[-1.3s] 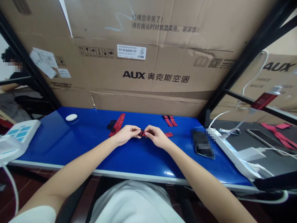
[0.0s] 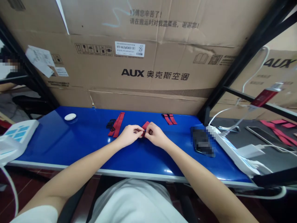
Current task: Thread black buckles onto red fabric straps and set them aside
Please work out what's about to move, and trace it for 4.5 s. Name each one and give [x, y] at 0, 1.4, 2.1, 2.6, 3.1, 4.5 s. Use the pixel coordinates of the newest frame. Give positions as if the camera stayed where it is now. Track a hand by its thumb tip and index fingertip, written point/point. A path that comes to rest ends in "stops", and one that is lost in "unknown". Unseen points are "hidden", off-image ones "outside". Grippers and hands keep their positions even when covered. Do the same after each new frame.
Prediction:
red fabric strap: [145, 128] [143, 130] [144, 134] [141, 129] [143, 134] [145, 130]
left hand: [144, 133]/[145, 132] [140, 125]/[136, 126] [145, 131]/[144, 129] [143, 135]/[143, 126] [145, 140]/[147, 132] [143, 133]/[138, 128]
right hand: [145, 133]/[148, 135] [148, 130]/[145, 130] [144, 132]/[146, 135] [145, 130]/[146, 129] [146, 135]/[148, 135] [145, 133]/[145, 127]

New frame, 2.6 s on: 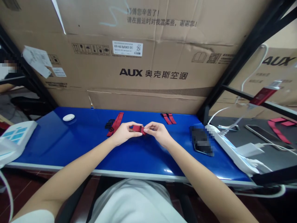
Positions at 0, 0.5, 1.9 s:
left hand: [142, 135]/[142, 126] [144, 141]/[145, 132] [141, 133]/[137, 128]
right hand: [144, 130]/[145, 129] [144, 135]/[147, 135] [144, 134]/[143, 128]

